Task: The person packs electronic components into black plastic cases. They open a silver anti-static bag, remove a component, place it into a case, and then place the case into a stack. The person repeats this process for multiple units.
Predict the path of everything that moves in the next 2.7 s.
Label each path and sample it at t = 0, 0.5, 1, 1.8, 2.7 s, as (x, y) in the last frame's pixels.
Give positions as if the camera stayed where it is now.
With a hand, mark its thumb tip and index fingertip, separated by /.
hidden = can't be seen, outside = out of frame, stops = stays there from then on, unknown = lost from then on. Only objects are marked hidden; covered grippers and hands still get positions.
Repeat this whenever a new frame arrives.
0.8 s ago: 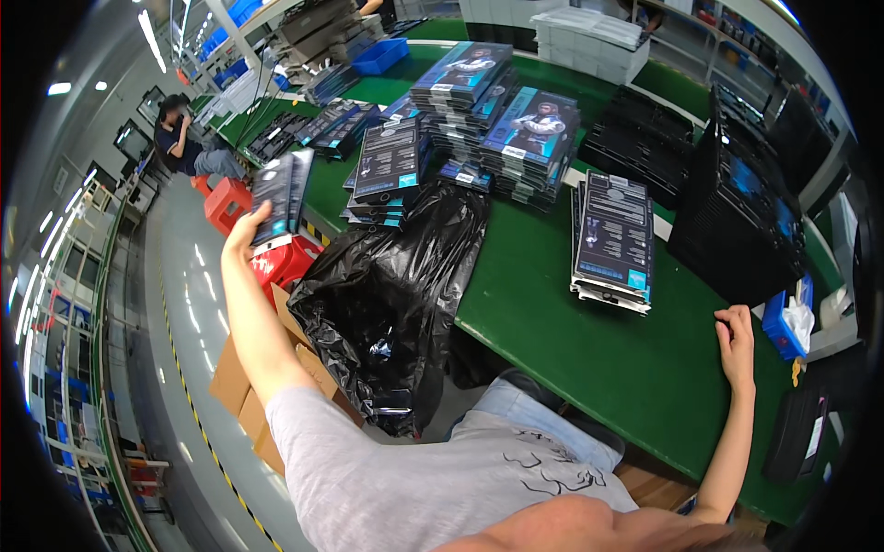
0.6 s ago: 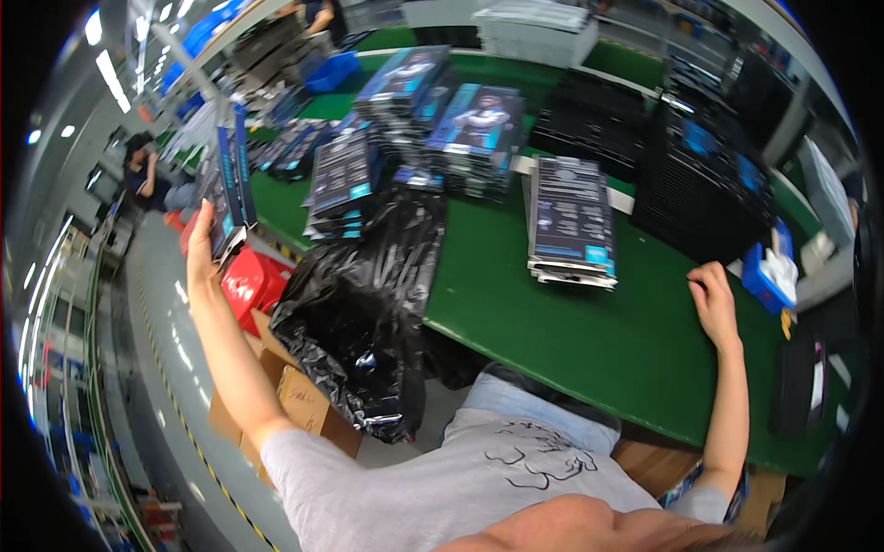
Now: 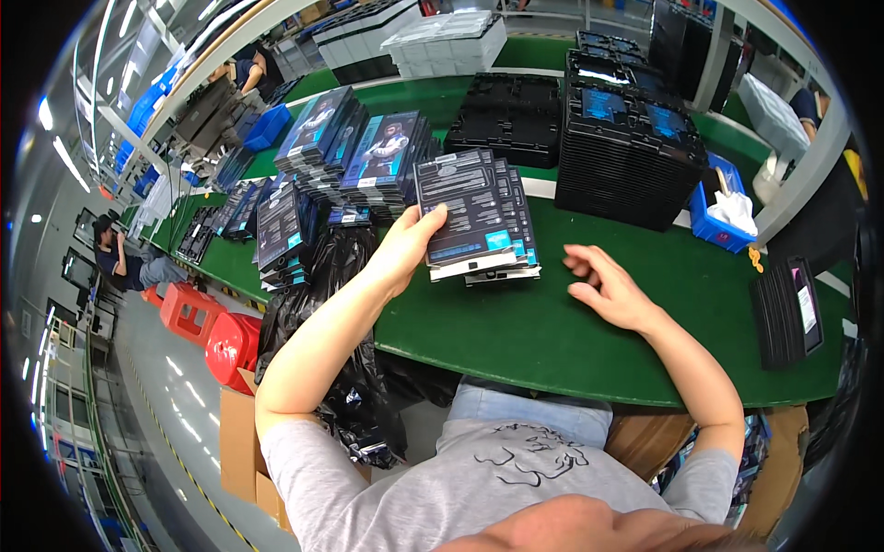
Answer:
bunch of flat dark retail boxes: (472, 214) (484, 195) (488, 183) (444, 154) (444, 154)
flat dark retail box with teal corner: (463, 210) (478, 191) (485, 178) (525, 193) (536, 225)
stack of flat dark retail boxes: (503, 248) (504, 229) (509, 214) hidden hidden
left hand: (442, 203)/(448, 206) (445, 201)/(471, 204) (443, 180)/(449, 189) (531, 254)/(545, 153) (548, 281)/(565, 182)
right hand: (575, 287)/(573, 245) (548, 189)/(517, 190) (542, 181)/(532, 173) (591, 249)/(584, 220) (596, 274)/(588, 246)

